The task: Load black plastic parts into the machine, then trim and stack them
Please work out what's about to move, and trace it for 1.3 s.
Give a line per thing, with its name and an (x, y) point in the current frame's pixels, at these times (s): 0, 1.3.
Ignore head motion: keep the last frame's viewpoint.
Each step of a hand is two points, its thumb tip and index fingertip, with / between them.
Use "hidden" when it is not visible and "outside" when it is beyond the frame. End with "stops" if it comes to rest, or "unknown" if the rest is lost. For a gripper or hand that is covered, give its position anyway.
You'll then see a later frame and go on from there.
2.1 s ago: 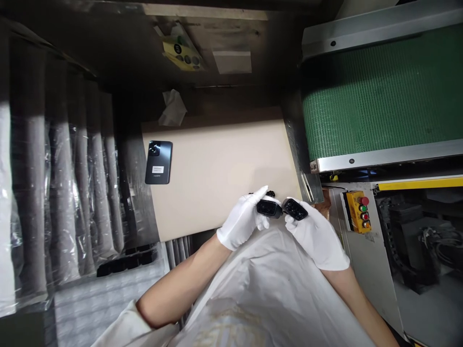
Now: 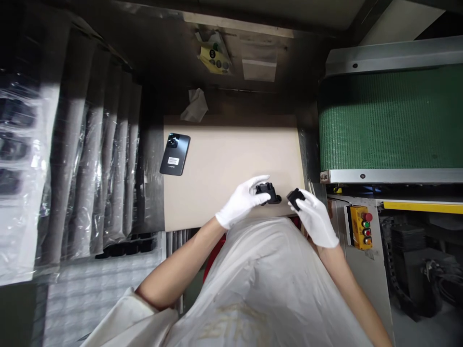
black plastic part: (295, 199) (274, 191)
left hand: (273, 195)/(270, 177) (261, 183)/(260, 182)
right hand: (298, 200)/(297, 189) (295, 217)/(289, 212)

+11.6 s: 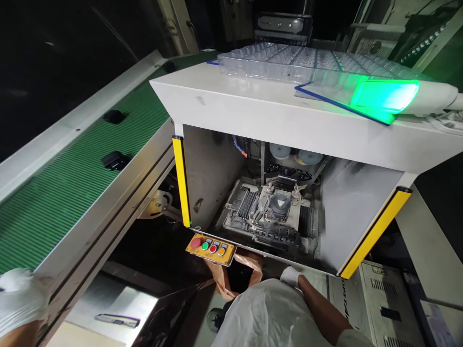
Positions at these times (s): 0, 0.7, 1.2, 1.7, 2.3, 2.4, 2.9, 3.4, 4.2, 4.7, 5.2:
black plastic part: hidden (251, 173) (251, 173) (249, 173) (249, 173) (248, 172) (248, 170) (204, 194) outside outside outside
black plastic part: hidden (284, 182) (284, 182) (284, 183) (284, 183) (283, 183) (282, 182) (284, 180) outside outside outside

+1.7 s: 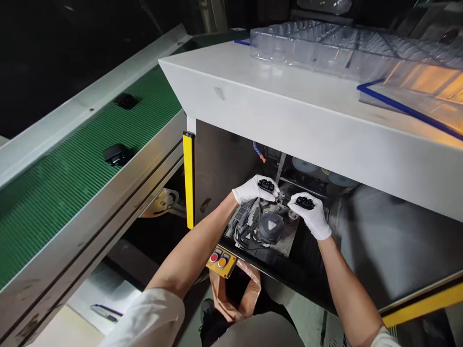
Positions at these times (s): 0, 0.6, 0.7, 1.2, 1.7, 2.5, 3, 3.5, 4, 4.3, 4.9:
black plastic part: hidden hidden hidden hidden hidden outside outside outside outside outside (171, 339)
black plastic part: hidden hidden hidden hidden hidden outside outside outside outside outside (259, 332)
black plastic part: (265, 185) (266, 185) (265, 185) (266, 184) (211, 215) outside outside outside outside outside hidden
black plastic part: (305, 202) (306, 203) (304, 203) (304, 203) (307, 201) outside outside outside outside outside hidden
left hand: (278, 202)/(278, 193) (275, 201)/(276, 194) (275, 201)/(276, 194) (276, 199)/(276, 192) (225, 211)/(233, 208) outside outside outside outside outside (202, 299)/(207, 298)
right hand: (289, 205)/(291, 202) (289, 202)/(293, 201) (289, 202)/(293, 201) (289, 202)/(292, 201) (292, 200)/(296, 198) outside outside outside outside outside (250, 319)/(248, 322)

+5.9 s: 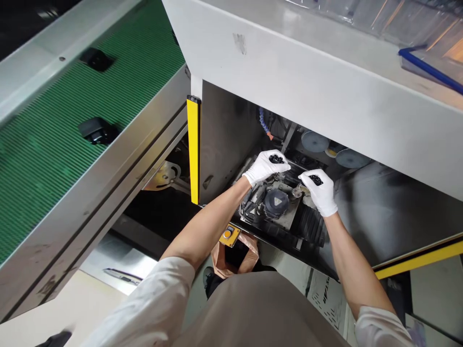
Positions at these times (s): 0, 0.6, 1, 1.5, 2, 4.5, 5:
black plastic part: (315, 179) hidden hidden hidden (305, 183) hidden hidden
left hand: (292, 167)/(285, 164) (297, 161)/(284, 162) (299, 163)/(284, 164) (297, 160)/(288, 162) (286, 152)/(280, 164) unknown
right hand: (302, 176)/(303, 177) (297, 171)/(298, 180) (287, 170)/(298, 183) (290, 170)/(297, 179) (304, 174)/(297, 181) unknown

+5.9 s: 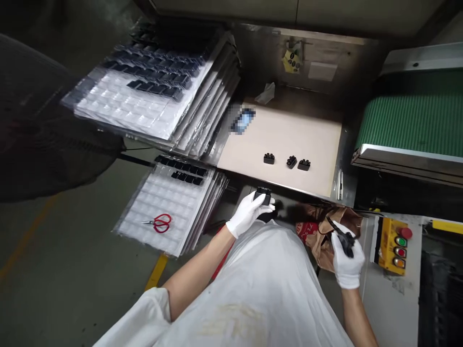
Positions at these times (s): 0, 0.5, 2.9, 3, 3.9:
black plastic part: (263, 197) (256, 224) hidden hidden (108, 79)
black plastic part: (269, 159) (269, 159) (269, 159) (269, 159) (256, 186)
black-handled trimming tool: (341, 238) (296, 240) (259, 188) (261, 191) (292, 212)
left hand: (266, 195)/(267, 198) (248, 230)/(259, 222) unknown
right hand: (330, 232)/(335, 224) (300, 250)/(306, 255) (255, 192)/(259, 190) (257, 194)/(260, 192) (296, 217)/(300, 223)

